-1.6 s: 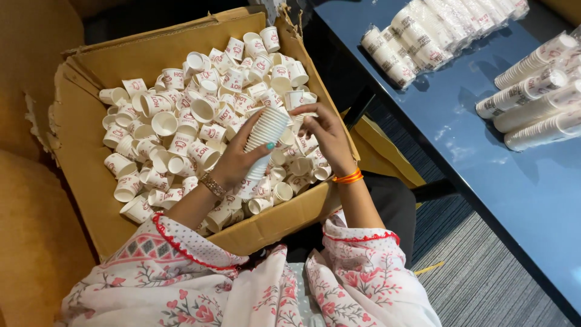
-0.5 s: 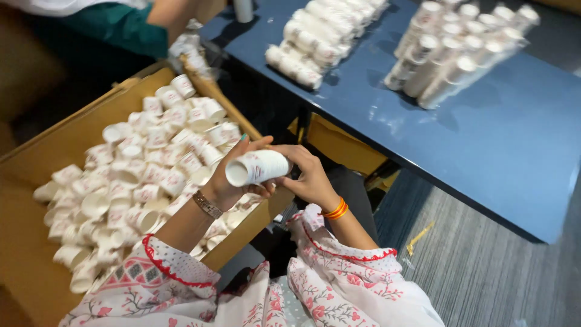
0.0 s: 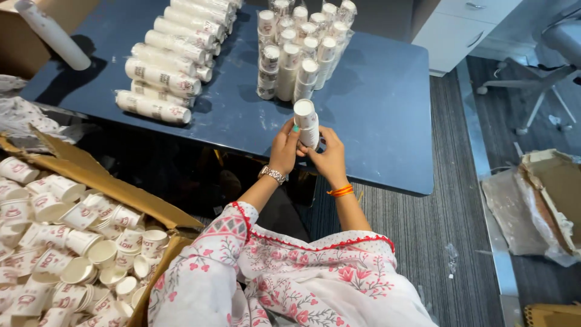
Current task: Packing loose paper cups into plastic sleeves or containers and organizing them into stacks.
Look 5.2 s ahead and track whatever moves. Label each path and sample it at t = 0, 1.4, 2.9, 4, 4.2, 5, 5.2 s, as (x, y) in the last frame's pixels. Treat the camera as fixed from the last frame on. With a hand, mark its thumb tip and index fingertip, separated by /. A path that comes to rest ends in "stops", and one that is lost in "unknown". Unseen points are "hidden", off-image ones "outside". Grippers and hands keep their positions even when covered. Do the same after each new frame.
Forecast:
tall stack of paper cups: (307, 124) (332, 130) (303, 130) stops
left hand: (297, 127)/(301, 118) (336, 136)/(335, 100) (101, 251)/(66, 233) (137, 277)/(111, 272) (99, 297)/(85, 287) (144, 290)/(131, 272) (147, 286)/(133, 282)
right hand: (303, 147)/(313, 126) (322, 138)/(331, 121) (158, 229)/(149, 208) (157, 264)/(173, 256) (155, 263)/(171, 256) (115, 232)/(102, 200) (97, 257)/(76, 216)

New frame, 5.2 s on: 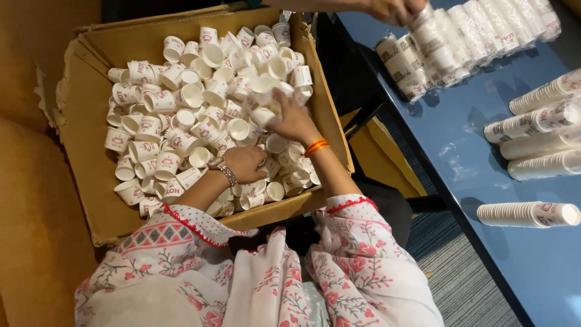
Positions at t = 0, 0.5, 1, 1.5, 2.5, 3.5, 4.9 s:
clear plastic sleeve: hidden hidden hidden (299, 115) (414, 211) (437, 195) (479, 243)
left hand: (264, 176)/(258, 163) (265, 174)/(268, 160) (263, 170)/(267, 157) (258, 137)/(256, 126) (434, 153)/(438, 154) (416, 148)/(409, 147) (474, 237)/(481, 226)
right hand: (264, 127)/(278, 88) (303, 117)/(307, 115) (294, 126)/(299, 124) (308, 133)/(312, 120) (413, 237)/(416, 228) (471, 243)/(468, 240) (500, 253)/(498, 237)

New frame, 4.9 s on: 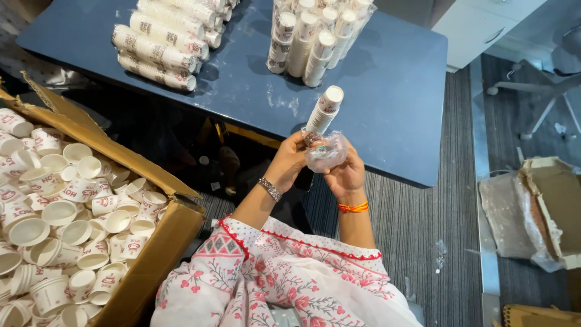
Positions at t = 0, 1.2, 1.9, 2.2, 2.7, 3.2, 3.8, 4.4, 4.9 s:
tall stack of paper cups: (324, 112) (337, 101) (344, 132) (315, 169) (311, 157) (320, 150) (325, 74) (283, 91) (283, 91)
clear plastic sleeve: (327, 152) (341, 96) (349, 136) (315, 170) (311, 158) (321, 152) (327, 73) (284, 90) (284, 90)
left hand: (319, 151)/(320, 138) (314, 109)/(313, 112) (315, 107)/(319, 110) (320, 124)/(323, 127) (309, 119)/(302, 116) (309, 115)/(310, 129) (112, 205)/(114, 192) (123, 241)/(115, 226) (133, 239)/(126, 224)
right hand: (342, 146)/(332, 136) (336, 121)/(339, 115) (337, 121)/(341, 112) (328, 121)/(327, 117) (310, 135)/(313, 127) (304, 143)/(311, 119) (313, 100)/(329, 83) (129, 206)/(122, 196) (167, 209)/(160, 206)

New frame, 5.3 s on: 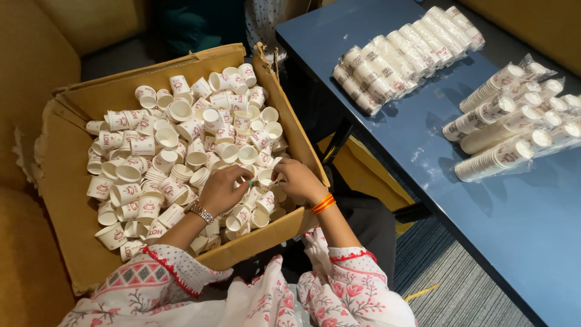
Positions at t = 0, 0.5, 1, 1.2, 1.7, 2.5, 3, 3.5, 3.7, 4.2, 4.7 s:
left hand: (250, 184)/(251, 177) (247, 181)/(249, 177) (245, 179)/(247, 177) (246, 180)/(247, 177) (249, 182)/(252, 172) (229, 188)/(229, 172) (229, 183)/(224, 171) (229, 179)/(227, 173) (228, 178)/(227, 173) (246, 177)/(245, 172) (249, 186)/(249, 183)
right hand: (280, 183)/(276, 179) (278, 179)/(274, 175) (275, 187)/(273, 180) (275, 187)/(273, 180) (272, 200)/(260, 190) (274, 183)/(275, 177) (273, 201)/(267, 184) (271, 199)/(263, 180) (272, 197)/(261, 180) (266, 188)/(260, 153) (265, 192)/(252, 154)

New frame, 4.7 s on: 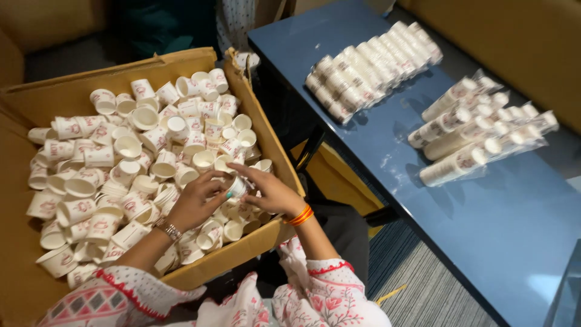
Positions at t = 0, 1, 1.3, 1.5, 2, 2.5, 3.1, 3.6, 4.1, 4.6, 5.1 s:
short stack of paper cups: (239, 186) (252, 186) (251, 187) (251, 187) (256, 184) (255, 182) (251, 185) (253, 192) (252, 189) (250, 185) (235, 181)
left hand: (227, 195)/(227, 192) (223, 183)/(224, 179) (244, 203)/(242, 198) (246, 203)/(238, 198) (215, 197)/(220, 189) (214, 190)/(222, 185) (230, 194)/(244, 192) (239, 202)/(257, 186) (208, 192)/(212, 172) (213, 177)/(210, 158) (233, 187)/(225, 153)
right hand: (243, 201)/(229, 163) (252, 200)/(249, 169) (252, 206)/(240, 164) (252, 202)/(245, 174) (253, 197)/(250, 175) (252, 197)/(248, 171) (250, 204)/(246, 171) (251, 210)/(239, 179) (251, 204)/(245, 184) (250, 200)/(243, 163) (230, 202)/(221, 157)

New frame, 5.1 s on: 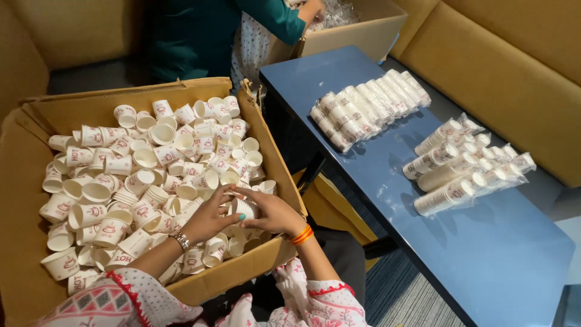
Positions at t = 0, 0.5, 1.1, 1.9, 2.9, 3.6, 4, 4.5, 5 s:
short stack of paper cups: (244, 209) (255, 221) (256, 209) (253, 222) (256, 211) (257, 200) (244, 195) (241, 200) (226, 195)
left hand: (242, 216)/(236, 184) (198, 206)/(196, 188) (232, 212)/(233, 211) (241, 221)/(235, 224) (216, 229)/(221, 222) (238, 226)/(231, 225) (227, 192)/(243, 199) (230, 205)/(246, 195) (230, 191)/(232, 179)
right hand: (240, 228)/(234, 186) (264, 233)/(250, 212) (259, 221)/(253, 195) (253, 240)/(246, 212) (258, 226)/(255, 199) (257, 212)/(259, 187) (240, 200)/(246, 173) (251, 217)/(231, 182) (229, 157)/(233, 138)

